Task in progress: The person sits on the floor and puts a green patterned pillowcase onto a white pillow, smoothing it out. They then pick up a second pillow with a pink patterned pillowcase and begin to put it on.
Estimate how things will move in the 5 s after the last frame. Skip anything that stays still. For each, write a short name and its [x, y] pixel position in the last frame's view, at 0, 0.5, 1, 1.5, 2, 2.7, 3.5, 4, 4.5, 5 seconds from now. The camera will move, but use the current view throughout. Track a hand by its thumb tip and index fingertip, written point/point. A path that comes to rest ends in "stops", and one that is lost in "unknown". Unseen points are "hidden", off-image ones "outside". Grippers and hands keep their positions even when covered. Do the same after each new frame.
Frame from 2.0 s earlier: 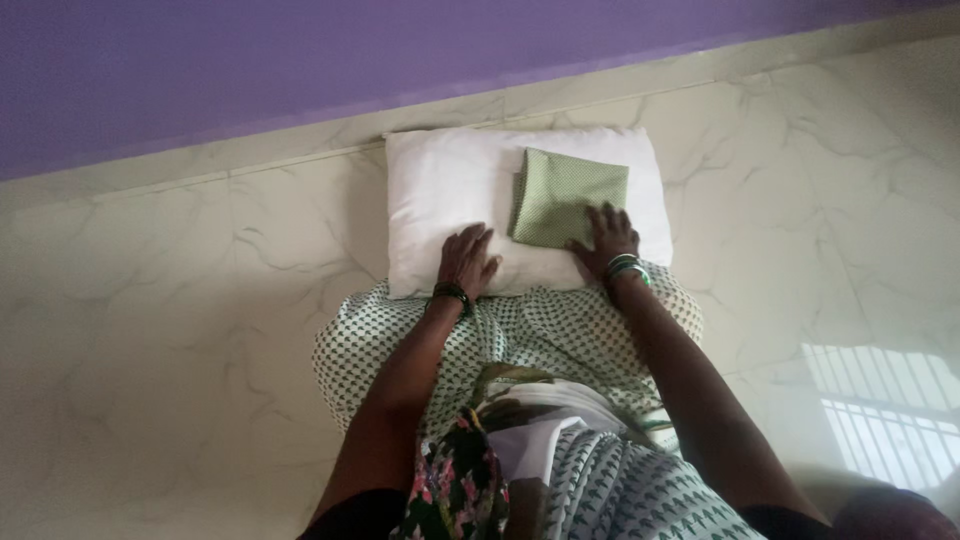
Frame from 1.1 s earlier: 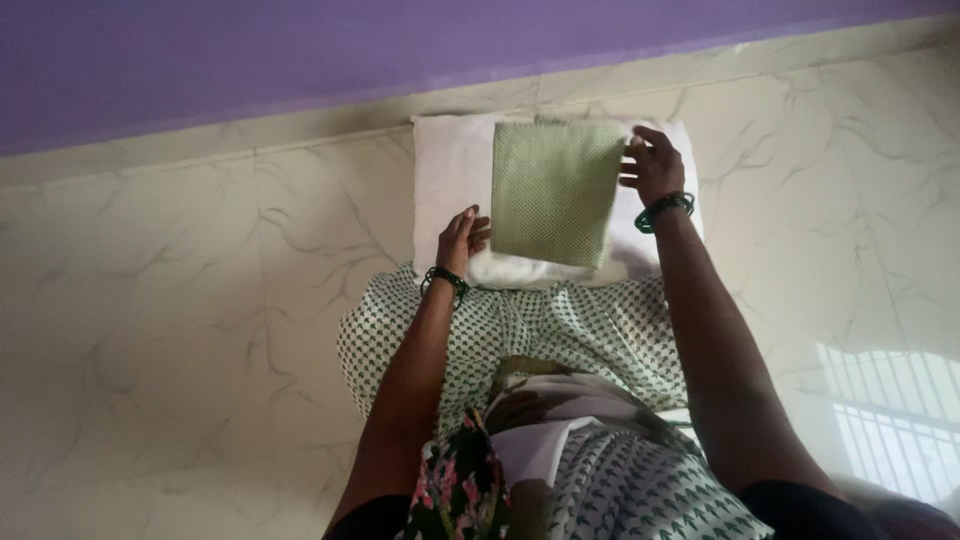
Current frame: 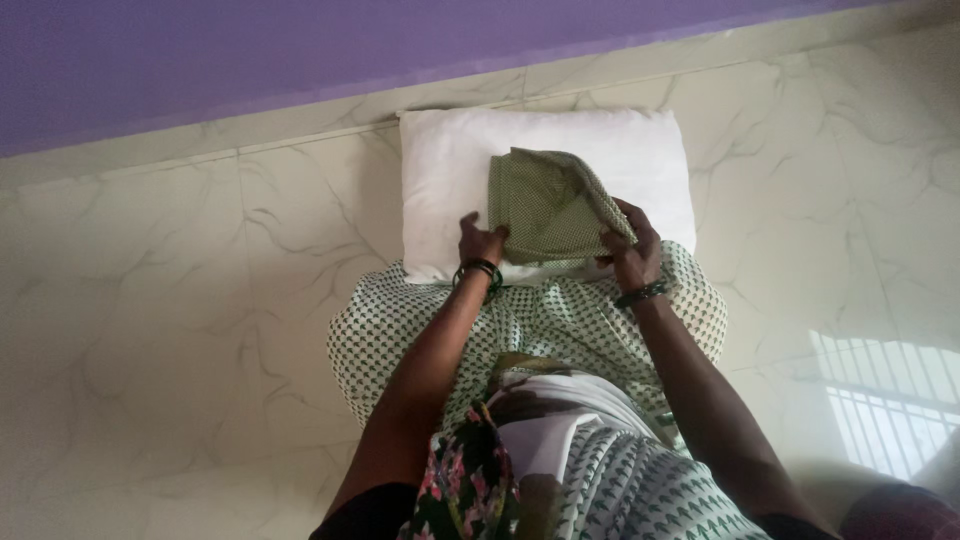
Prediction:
green patterned pillowcase: [552, 207] [586, 192] [571, 119] [513, 182] [512, 181] [509, 179] [529, 169] [528, 187] [407, 148] [403, 215]
left hand: [504, 224]/[481, 218] [510, 208]/[514, 216] [415, 113]/[420, 108] [499, 245]/[470, 223] [555, 254]/[546, 242] [554, 236]/[553, 232] [425, 178]/[425, 140] [292, 133]/[295, 109] [117, 175]/[123, 154] [464, 238]/[452, 206]
right hand: [610, 233]/[615, 202] [653, 208]/[657, 170] [626, 240]/[619, 212] [595, 239]/[601, 215] [602, 249]/[593, 231] [602, 238]/[593, 221] [676, 148]/[660, 150] [820, 54]/[802, 36] [666, 223]/[647, 220] [528, 288]/[526, 282]

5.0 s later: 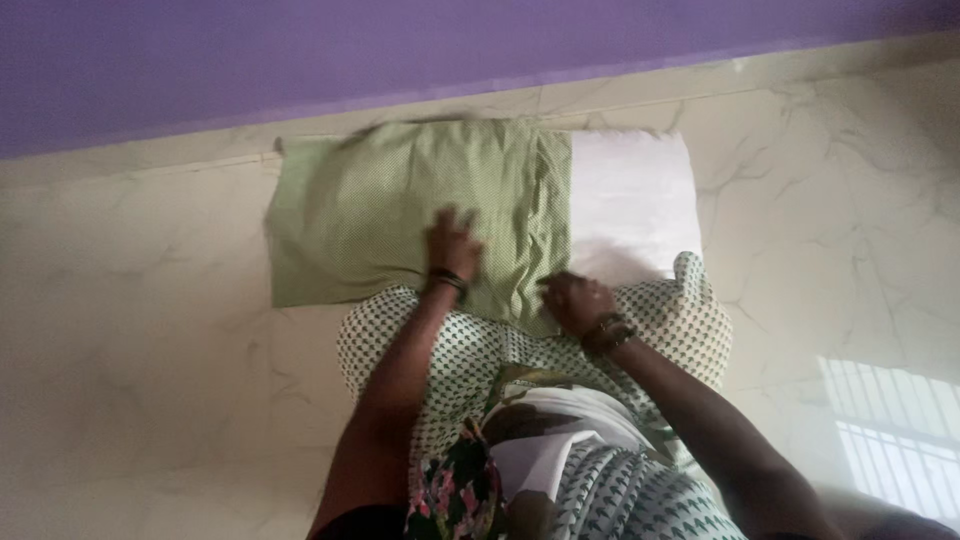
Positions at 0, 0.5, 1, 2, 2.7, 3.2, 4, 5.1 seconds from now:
green patterned pillowcase: [423, 218] [438, 211] [422, 204] [330, 209] [338, 211] stops
white pillow: [578, 213] [578, 213] [578, 213] [578, 213] [573, 197] [633, 168] [614, 207] [591, 195]
left hand: [481, 243]/[470, 210] [544, 305]/[533, 265] [462, 269]/[471, 254] [444, 251]/[414, 230] [457, 228]/[409, 229] [455, 183]/[444, 170] [364, 205]/[392, 208] [434, 216]/[442, 257]
right hand: [545, 293]/[542, 287] [563, 286]/[558, 261] [612, 256]/[623, 223] [562, 294]/[560, 229] [647, 255]/[681, 230] [781, 175]/[763, 185] [817, 192]/[765, 199] [707, 219]/[723, 245]

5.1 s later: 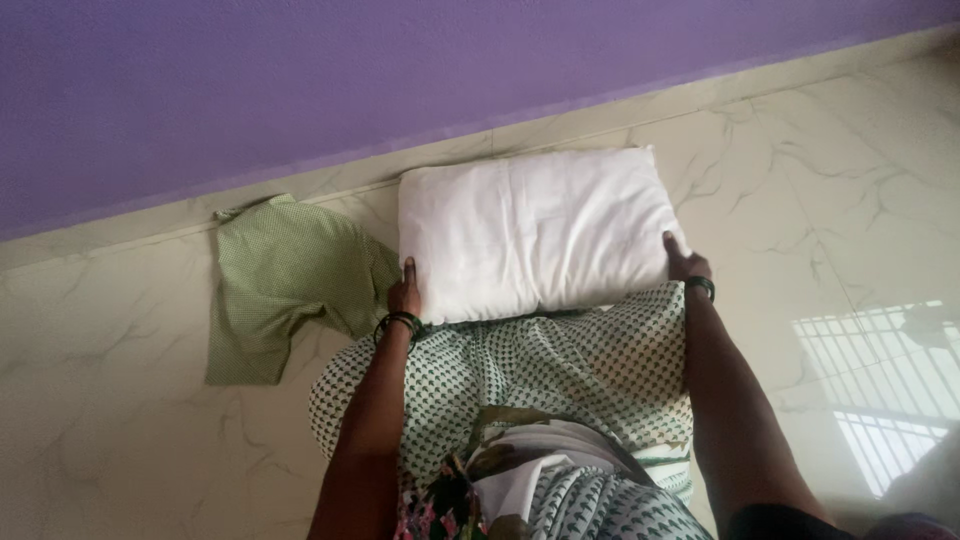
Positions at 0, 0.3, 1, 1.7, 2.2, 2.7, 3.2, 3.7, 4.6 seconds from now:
white pillow: [537, 234] [540, 242] [580, 241] [534, 231] [552, 240] [552, 238] [552, 238] [552, 238] [580, 244]
left hand: [404, 256]/[417, 294] [402, 255]/[396, 284] [383, 232]/[388, 213] [413, 264]/[418, 296] [428, 275]/[417, 297] [493, 290]/[467, 246] [503, 292]/[466, 252] [534, 241]/[512, 205] [488, 266]/[467, 240]
right hand: [667, 235]/[686, 257] [681, 246]/[707, 278] [801, 192]/[788, 184] [648, 254]/[659, 283] [708, 262]/[713, 283] [469, 295]/[471, 254] [622, 214]/[659, 189] [571, 251]/[597, 208] [685, 278]/[731, 277]

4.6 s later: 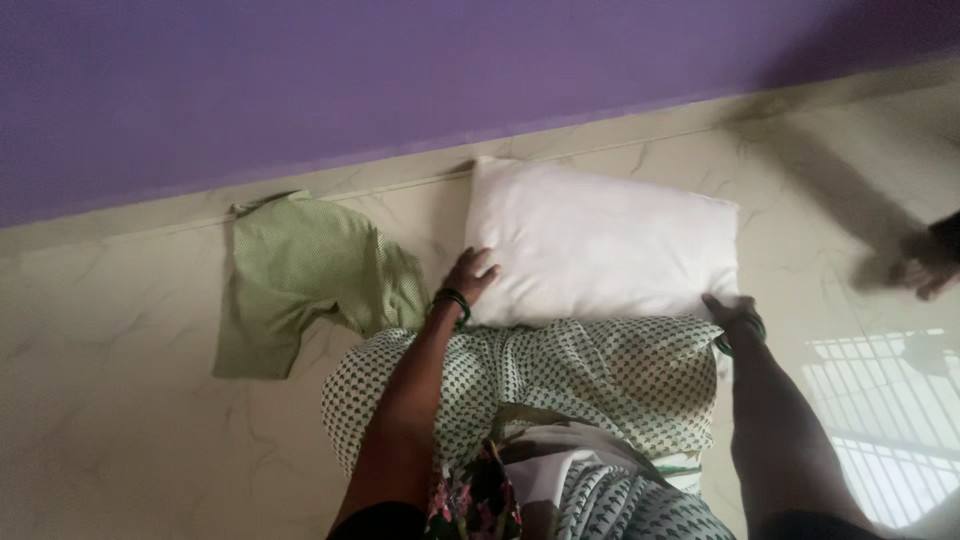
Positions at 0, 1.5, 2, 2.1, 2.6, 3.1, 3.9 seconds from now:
green patterned pillowcase: [310, 273] [419, 252] [497, 177] [502, 148] [442, 224] [443, 221] [417, 224]
left hand: [501, 264]/[481, 237] [492, 301]/[469, 258] [363, 214]/[363, 198] [327, 174]/[323, 160] [270, 256]/[265, 235] [502, 287]/[486, 261] [381, 229]/[387, 230]
right hand: [694, 292]/[739, 295] [562, 241]/[553, 232] [643, 105]/[637, 91] [666, 49]/[657, 49] [569, 321]/[554, 310] [568, 289]/[570, 280] [550, 305]/[555, 276]

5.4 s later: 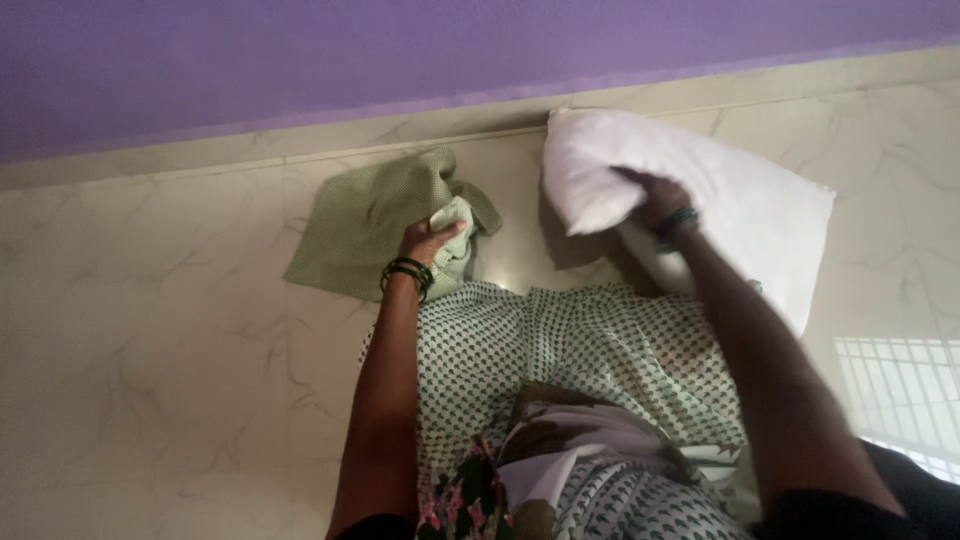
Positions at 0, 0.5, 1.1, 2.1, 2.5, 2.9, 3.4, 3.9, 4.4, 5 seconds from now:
green patterned pillowcase: [387, 225] [379, 223] [451, 234] [491, 232] [473, 230] [482, 246] [471, 244] [463, 247] [470, 251] [456, 248]
white pillow: [693, 210] [684, 250] [710, 263] [720, 260] [706, 255] [691, 245] [671, 231] [672, 235] [671, 234] [690, 235]
left hand: [461, 227]/[455, 223] [465, 181]/[468, 200] [560, 231]/[548, 258] [617, 299]/[603, 249] [579, 226]/[599, 199] [613, 303]/[627, 285] [573, 284]/[553, 248] [562, 295]/[551, 261] [567, 208]/[530, 165] [571, 184]/[573, 185]
right hand: [631, 204]/[614, 165] [744, 222]/[720, 191] [683, 251]/[648, 213] [614, 239]/[614, 211] [581, 271]/[583, 235] [552, 305]/[547, 269] [602, 209]/[605, 196] [542, 204]/[569, 137] [579, 228]/[607, 185] [578, 279]/[584, 252]

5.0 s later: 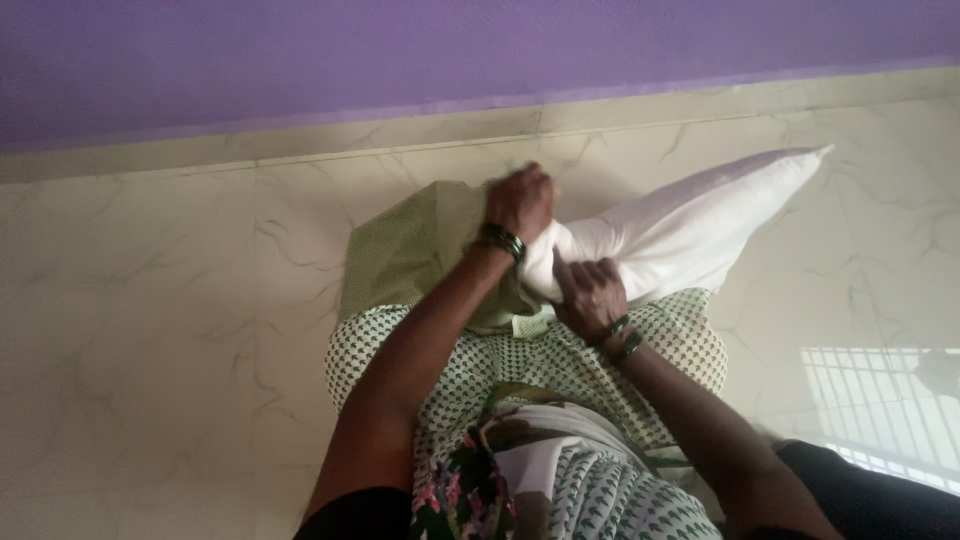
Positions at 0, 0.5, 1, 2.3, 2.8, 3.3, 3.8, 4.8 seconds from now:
green patterned pillowcase: [432, 252] [507, 239] [493, 190] [474, 208] [464, 237] [459, 232] [463, 233] [484, 231]
white pillow: [654, 243] [652, 241] [606, 203] [625, 291] [612, 301] [599, 305] [610, 317] [601, 304]
left hand: [544, 192]/[546, 193] [633, 286]/[632, 281] [535, 301]/[506, 279] [538, 265]/[527, 259] [554, 320]/[538, 279] [539, 258]/[525, 218] [619, 242]/[627, 228] [507, 326]/[493, 319]
right hand: [549, 284]/[556, 257] [572, 247]/[596, 234] [584, 296]/[586, 227] [537, 267]/[548, 242] [566, 233]/[566, 229] [583, 238]/[614, 225] [561, 292]/[569, 278] [579, 269]/[590, 235]

